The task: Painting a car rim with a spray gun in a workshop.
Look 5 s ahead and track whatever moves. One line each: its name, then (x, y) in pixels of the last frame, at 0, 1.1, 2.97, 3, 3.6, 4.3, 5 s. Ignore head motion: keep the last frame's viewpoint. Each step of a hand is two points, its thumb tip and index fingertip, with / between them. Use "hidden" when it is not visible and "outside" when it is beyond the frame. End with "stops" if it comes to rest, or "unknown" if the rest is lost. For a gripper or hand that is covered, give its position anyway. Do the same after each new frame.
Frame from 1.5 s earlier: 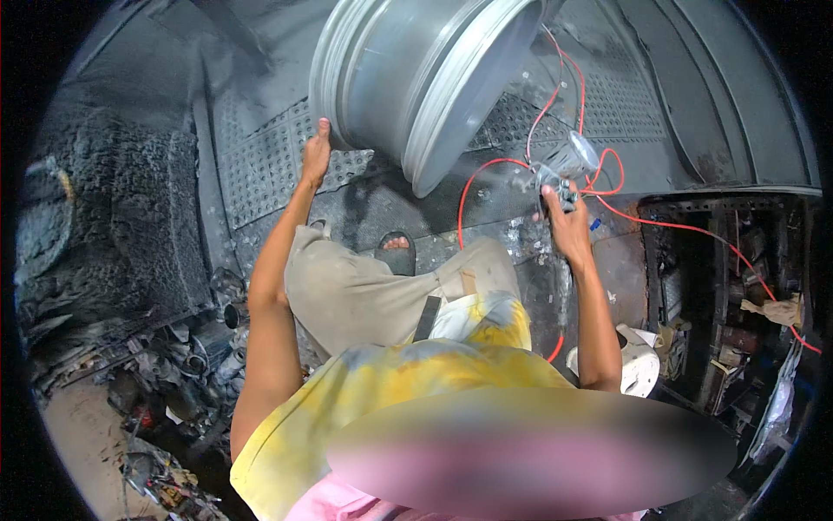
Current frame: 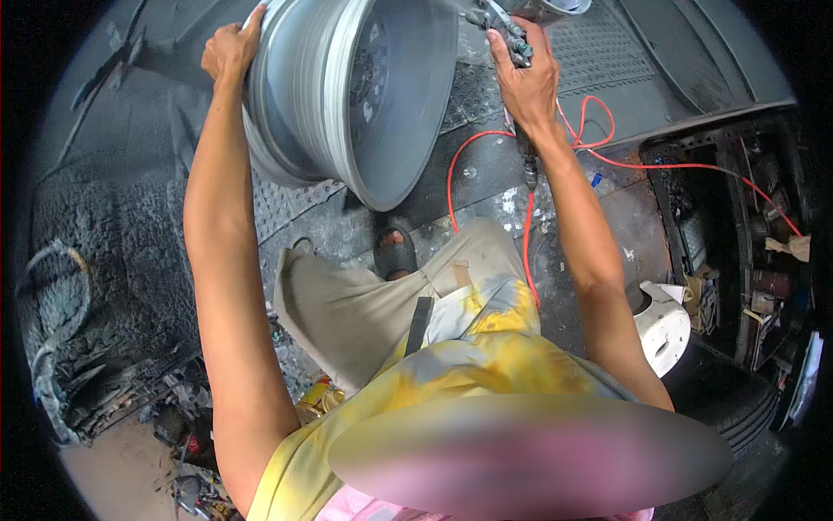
grey alloy car rim: (354, 89) (339, 82) (325, 80) stops
paint spray gun with cup: (518, 33) (552, 31) (488, 138) (491, 130) (503, 162) (480, 78) outside
left hand: (265, 8)/(239, 27) (240, 25)/(222, 46) (212, 69)/(208, 65) (210, 69)/(207, 67) (207, 68)/(208, 78) (185, 62)/(204, 65) (191, 67)/(204, 69)
right hand: (490, 38)/(511, 25) (531, 34)/(544, 34) (475, 177)/(476, 154) (477, 171)/(478, 146) (487, 191)/(495, 177) (460, 122)/(466, 90) outside

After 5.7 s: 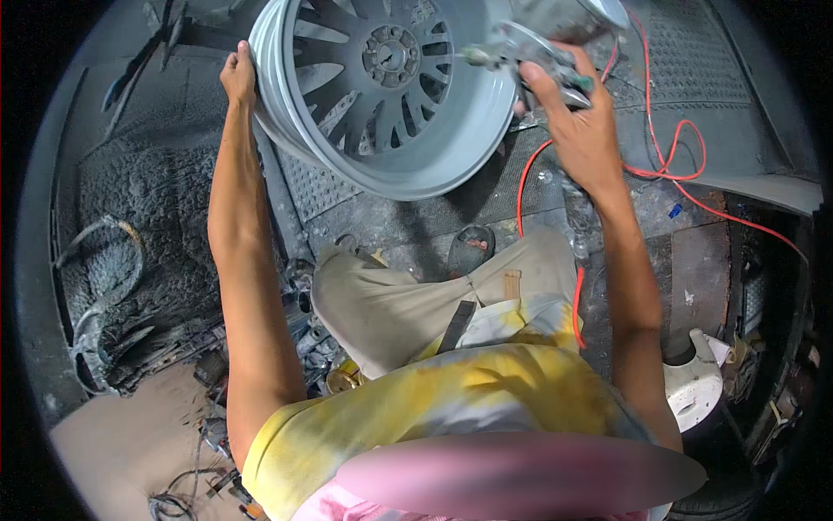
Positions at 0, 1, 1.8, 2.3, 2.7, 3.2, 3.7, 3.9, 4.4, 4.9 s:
grey alloy car rim: (385, 72) (385, 75) (397, 73) (403, 67) (425, 49) (435, 48) (437, 43) (433, 44) (432, 55) (424, 71)
paint spray gun with cup: (544, 55) (465, 41) (568, 131) (582, 139) (648, 208) (649, 216) (650, 221) (644, 220) (633, 187) (636, 190)
left hand: (243, 43)/(251, 52) (232, 49)/(246, 61) (253, 34)/(256, 52) (261, 32)/(265, 52) (293, 3)/(292, 18) outside outside outside outside outside
right hand: (531, 67)/(534, 58) (448, 72)/(460, 54) (562, 141)/(562, 138) (566, 155)/(574, 146) (623, 215)/(634, 202) (631, 217)/(640, 213) (632, 225)/(637, 224) (622, 226)/(628, 224) (613, 194)/(626, 192) (639, 210)/(642, 211)

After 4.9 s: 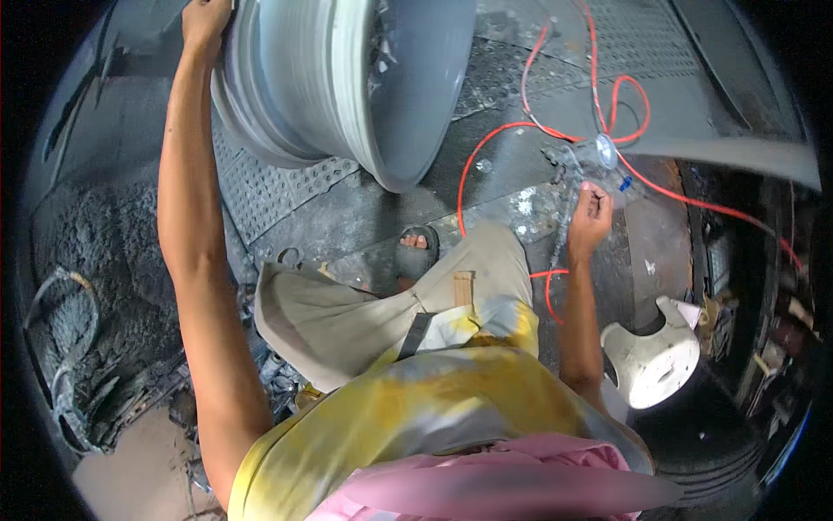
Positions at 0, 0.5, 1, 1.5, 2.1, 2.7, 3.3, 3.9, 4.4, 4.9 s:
grey alloy car rim: (341, 72) (340, 33) (374, 50) (328, 1) outside outside (487, 104) (464, 45) hidden hidden
left hand: outside outside outside (261, 4)/(257, 16) (277, 25)/(283, 29) (377, 47)/(389, 78) (377, 117)/(376, 144) (357, 68)/(361, 94) (197, 7)/(227, 37) unknown

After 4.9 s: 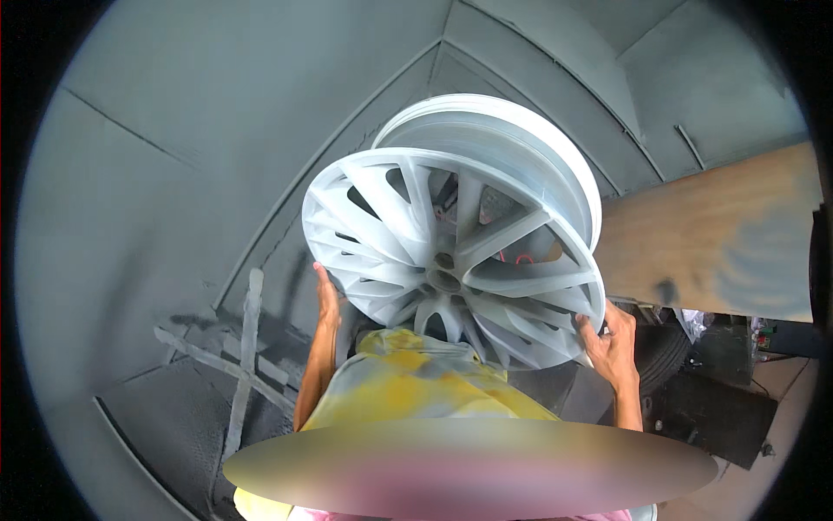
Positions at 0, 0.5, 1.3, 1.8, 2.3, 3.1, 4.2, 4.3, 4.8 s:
grey alloy car rim: (453, 237) (486, 187) (455, 186) (489, 237) stops
left hand: (316, 263)/(329, 267) (300, 182)/(310, 182) (332, 144)/(331, 167) (336, 261)/(337, 271) (344, 320)/(343, 328) (379, 368)/(371, 366) (411, 377)/(399, 355) stops
right hand: (583, 317)/(587, 308) (627, 217)/(625, 210) (571, 189)/(569, 190) (531, 303)/(530, 310) (469, 346)/(469, 349) (473, 421)/(467, 428) (473, 338)/(483, 335) (484, 332)/(496, 327) (474, 332)/(478, 329)

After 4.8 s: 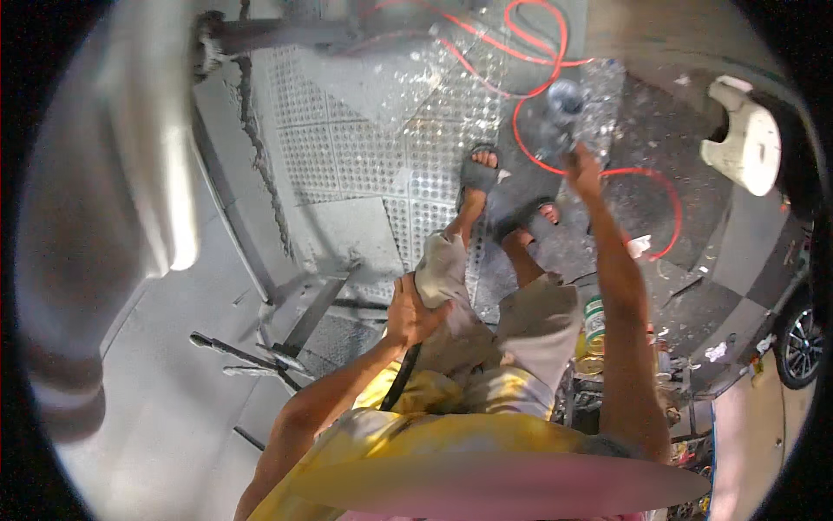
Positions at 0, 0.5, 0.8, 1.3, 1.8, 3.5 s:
paint spray gun with cup: (568, 120) (665, 510) hidden hidden hidden hidden
red air hose: (518, 130) (543, 246) (560, 400) (583, 422) (578, 518) outside
left hand: (449, 305)/(416, 276) (505, 336)/(493, 291) (592, 471)/(648, 451) (600, 375)/(587, 349) (630, 455)/(599, 417) unknown
right hand: (563, 151)/(570, 142) (624, 474)/(654, 449) unknown

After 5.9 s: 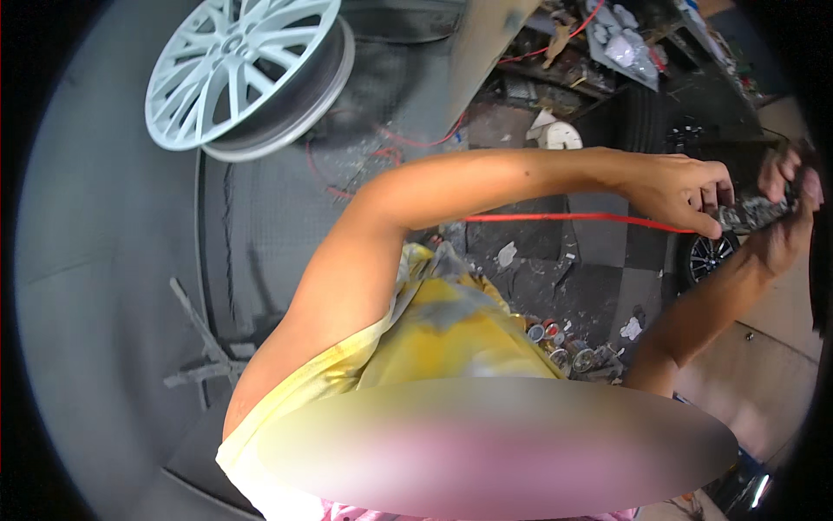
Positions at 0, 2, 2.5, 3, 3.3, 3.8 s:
paint spray gun with cup: (778, 206) (745, 201) (780, 239) (778, 313) (775, 351) (753, 206)
red air hose: (547, 218) (392, 212) (524, 202) (504, 169) (509, 152) (471, 195)
left hand: (713, 253)/(721, 208) (708, 254)/(691, 231) (732, 252)/(732, 228) (727, 299)/(722, 278) (706, 294)/(702, 281) (697, 233)/(682, 215)

